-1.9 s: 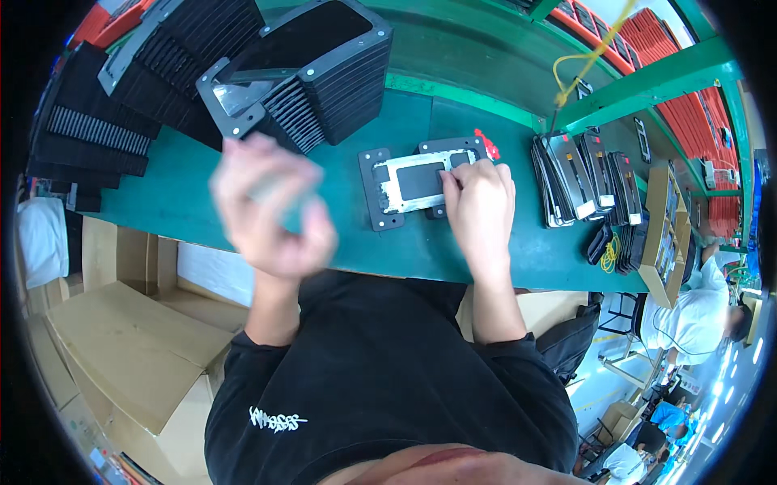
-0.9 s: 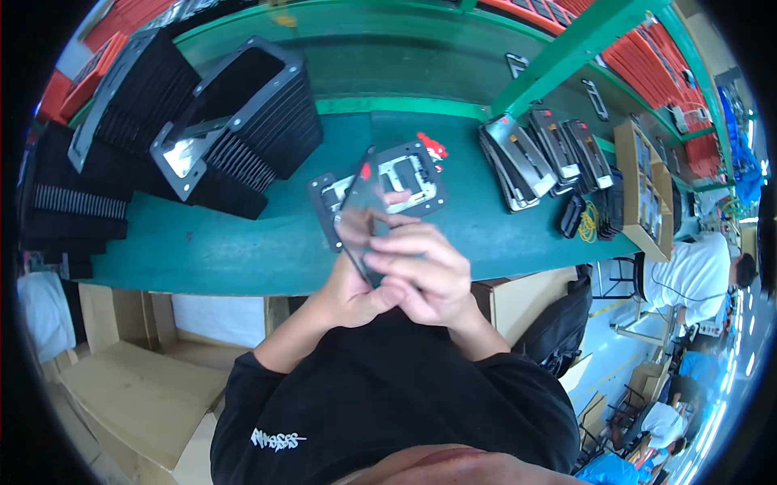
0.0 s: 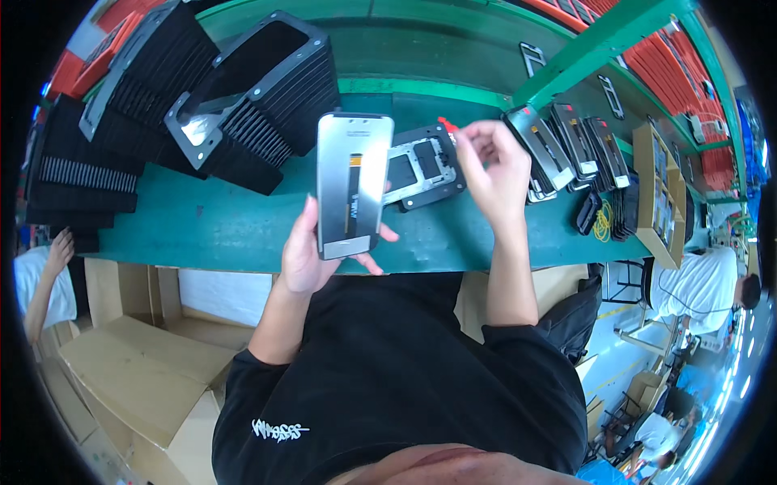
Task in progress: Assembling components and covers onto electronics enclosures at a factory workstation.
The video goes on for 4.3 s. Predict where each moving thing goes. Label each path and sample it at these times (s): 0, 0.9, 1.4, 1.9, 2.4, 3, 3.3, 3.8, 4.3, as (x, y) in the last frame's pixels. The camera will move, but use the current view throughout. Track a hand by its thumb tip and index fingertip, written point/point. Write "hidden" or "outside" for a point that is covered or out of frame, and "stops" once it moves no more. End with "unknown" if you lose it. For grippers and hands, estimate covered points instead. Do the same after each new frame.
black plastic assembly jig: (407, 172) (407, 172) (404, 167) (404, 169) (397, 176) (395, 176) (397, 167) (233, 82) (236, 73)
phone screen with silver back: (352, 186) (420, 155) (412, 166) (408, 167) (400, 173) (394, 173) (397, 163) (235, 73) (234, 69)
thin pry tool on yellow cord: (487, 64) (487, 64) (487, 64) (487, 64) (487, 64) (404, 230) (399, 218) (479, 160) (413, 16)
left hand: (299, 188)/(365, 168) (405, 183)/(399, 123) (396, 194)/(396, 133) (389, 197)/(385, 134) (358, 207)/(357, 163) (365, 232)/(369, 165) (366, 227)/(369, 163) (226, 155)/(208, 98) (223, 252)/(180, 160)
right hand: (453, 145)/(454, 137) (469, 137)/(459, 123) (444, 160)/(443, 143) (442, 161)/(444, 143) (500, 72)/(494, 61) (384, 256)/(399, 257) (394, 222)/(402, 239) (512, 160)/(500, 195) (438, 85)/(445, 73)

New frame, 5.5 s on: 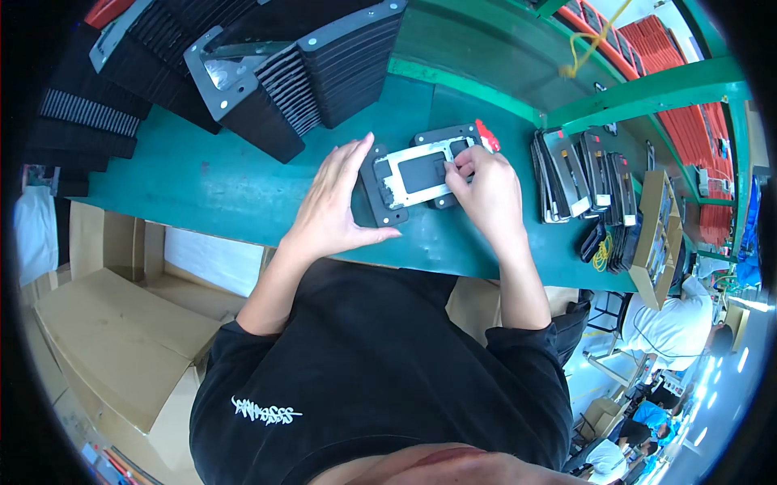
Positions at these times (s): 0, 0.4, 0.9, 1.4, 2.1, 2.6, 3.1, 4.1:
black plastic assembly jig: (420, 173) (419, 173) (452, 170) (452, 170) (452, 170) (452, 170) (452, 170) (423, 166)
silver phone midframe: (424, 172) (424, 170) (451, 173) (451, 173) (451, 173) (451, 173) (451, 173) hidden
phone screen with silver back: (567, 172) (567, 172) (567, 172) (437, 244) (398, 179) (420, 153) (436, 152) (415, 162)
left hand: (394, 230)/(376, 138) (382, 226)/(394, 166) (413, 250)/(406, 163) (426, 269)/(436, 210) (337, 170)/(420, 167) (408, 186)/(414, 109) (435, 182)/(443, 112) (376, 195)/(380, 144)
right hand: (456, 168)/(465, 165) (477, 161)/(483, 151) (530, 207)/(535, 192) (473, 235)/(461, 220) (452, 214)/(436, 184) (502, 124)/(485, 118) (474, 147)/(467, 126) (466, 164)/(467, 131)

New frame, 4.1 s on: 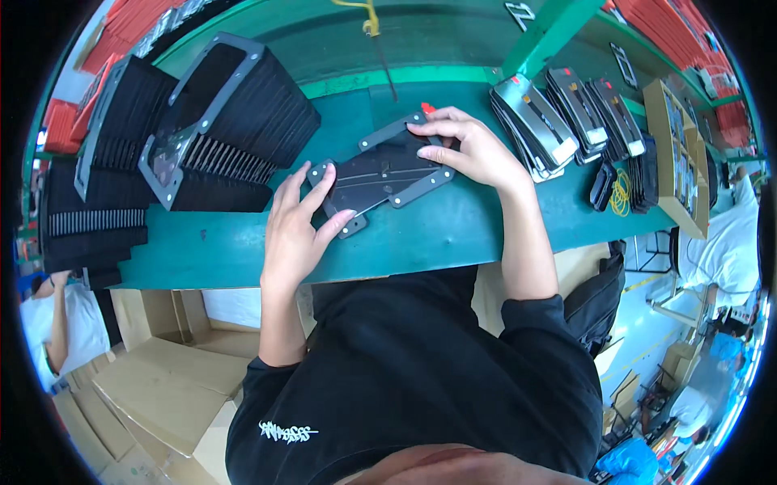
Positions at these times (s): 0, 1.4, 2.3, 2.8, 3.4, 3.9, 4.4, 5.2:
black plastic assembly jig: (381, 173) (377, 175) (180, 116) (192, 104) stops
silver phone midframe: (520, 15) (520, 15) (520, 15) (520, 15) (457, 27) (406, 42) (388, 181) (393, 174)
phone screen with silver back: (381, 171) (380, 167) (182, 107) (190, 100) stops
thin pry tool on yellow cord: (384, 63) (376, 244) (396, 210) (367, 91) stops
left hand: (347, 216)/(332, 169) (354, 226)/(347, 170) (201, 188)/(156, 134) (340, 258)/(292, 197) (370, 242)/(336, 173) (369, 239)/(321, 164) (367, 241)/(333, 174) (348, 236)/(323, 191)
right hand: (427, 155)/(416, 123) (352, 262)/(386, 260) (448, 208)/(475, 241) (423, 77)/(426, 58) (459, 19)/(470, 12) (423, 39)/(435, 39) (408, 173)/(415, 169) (530, 168)/(531, 146)

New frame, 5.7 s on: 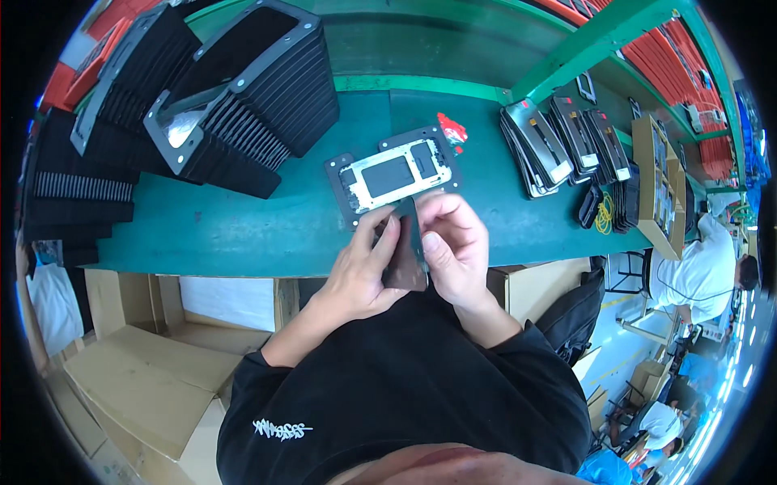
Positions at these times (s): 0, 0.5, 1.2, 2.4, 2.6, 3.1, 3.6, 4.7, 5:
phone screen with silver back: (404, 245) (330, 200) (370, 162) (364, 160) (388, 161) (401, 155) (397, 165) (390, 172) (392, 174)
left hand: (413, 282)/(388, 206) (314, 221)/(368, 176) (365, 195)/(348, 136) (372, 187)/(344, 134) (387, 185)/(367, 132) (405, 181)/(392, 129) (393, 197)/(386, 148) (339, 213)/(335, 166) (353, 225)/(355, 167)
right hand: (421, 241)/(413, 223) (460, 131)/(466, 129) (455, 126)/(440, 127) (439, 126)/(432, 124) (442, 124)/(431, 124) (437, 140)/(431, 128) (426, 169)/(433, 127) (434, 176)/(430, 139) (448, 134)/(444, 102)

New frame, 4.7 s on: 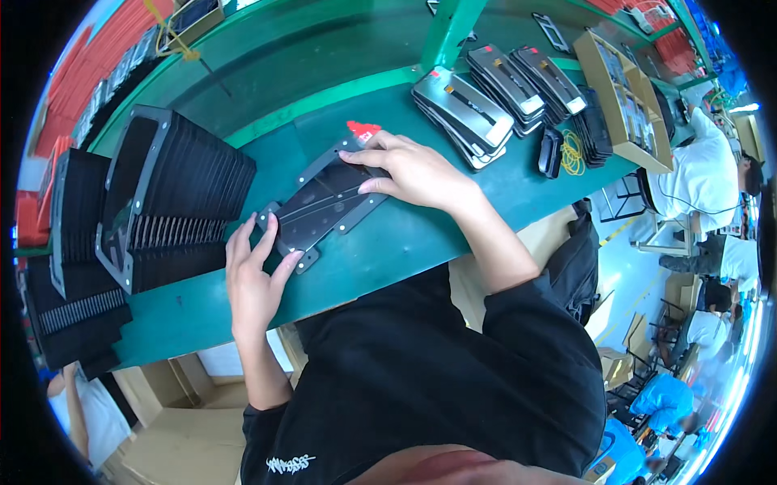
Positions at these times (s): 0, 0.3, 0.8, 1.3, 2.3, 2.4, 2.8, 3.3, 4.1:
black plastic assembly jig: (328, 201) (328, 204) (291, 205) (315, 191) (327, 204) (329, 206) (328, 209) (124, 192) (123, 197)
silver phone midframe: (406, 21) (406, 21) (406, 21) (406, 21) (406, 21) (406, 21) (406, 21) (406, 21) (387, 13)
phone screen with silver back: (328, 199) (327, 203) (282, 198) (310, 187) (324, 200) (326, 202) (322, 206) (116, 190) (120, 193)
thin pry tool on yellow cord: (212, 75) (212, 75) (348, 178) (326, 233) (346, 251) (350, 259) (349, 255) (351, 242) (246, 15)
left hand: (292, 258)/(270, 218) (308, 264)/(286, 212) (287, 238)/(275, 200) (301, 247)/(279, 206) (322, 264)/(290, 213) (323, 266)/(292, 215) (321, 271)/(291, 219) (148, 265)/(97, 227) (337, 267)/(294, 211)
right hand: (365, 190)/(348, 155) (357, 146)/(343, 115) (294, 166)/(290, 178) (318, 259)/(329, 259) (348, 261)/(355, 268) (350, 270)/(360, 275) (348, 264)/(358, 271) (352, 250)/(364, 258) (355, 35)/(372, 18)

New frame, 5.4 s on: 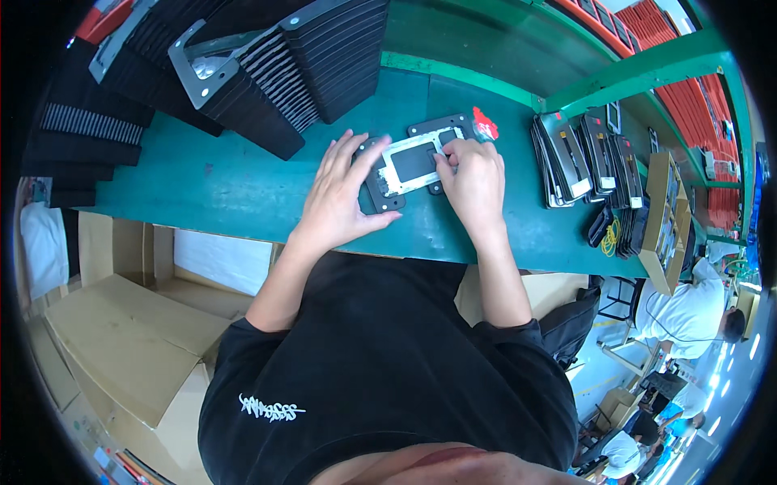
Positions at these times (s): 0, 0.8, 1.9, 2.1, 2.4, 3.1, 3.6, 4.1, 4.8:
black plastic assembly jig: (415, 164) (419, 155) (419, 155) (419, 155) (419, 155) (419, 155) (419, 155) (428, 153) (424, 151)
phone screen with silver back: (567, 154) (567, 154) (386, 167) (384, 138) (407, 139) (408, 130) (413, 129) (414, 147) (410, 146)
left hand: (388, 213)/(382, 137) (406, 234)/(398, 161) (345, 161)/(406, 152) (366, 166)/(384, 135) (402, 169)/(406, 114) (414, 159)/(412, 101) (420, 157)/(421, 102) (411, 174)/(421, 123) (398, 173)/(398, 113)
right hand: (442, 159)/(449, 155) (482, 209)/(489, 195) (423, 223)/(406, 215) (464, 168)/(449, 165) (486, 118)/(477, 115) (473, 125)/(466, 131) (471, 125)/(465, 132) (453, 151)/(467, 126) (454, 154)/(468, 124)

